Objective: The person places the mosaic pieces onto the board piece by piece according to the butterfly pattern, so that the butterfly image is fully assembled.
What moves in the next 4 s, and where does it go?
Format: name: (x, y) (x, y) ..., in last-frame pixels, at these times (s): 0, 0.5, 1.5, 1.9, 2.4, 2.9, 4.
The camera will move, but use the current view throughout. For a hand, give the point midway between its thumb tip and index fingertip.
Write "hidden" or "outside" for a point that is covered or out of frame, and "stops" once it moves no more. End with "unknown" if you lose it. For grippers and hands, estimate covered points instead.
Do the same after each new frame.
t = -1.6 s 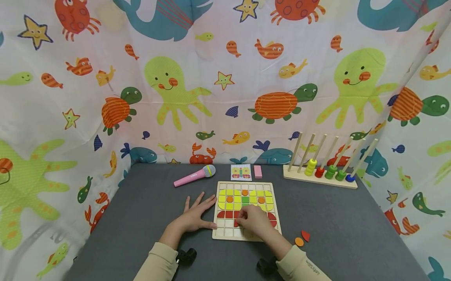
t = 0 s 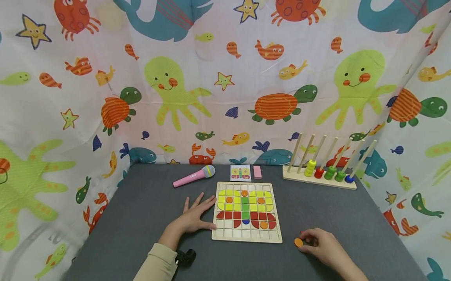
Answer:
orange round mosaic piece: (299, 243) (295, 237) (229, 222) stops
red quarter-circle mosaic piece: (306, 236) (306, 236) (306, 236) (306, 236) (306, 236) hidden (279, 217)
right hand: (299, 242) (294, 236) (231, 217) (229, 219) (241, 214) (283, 223) (280, 219)

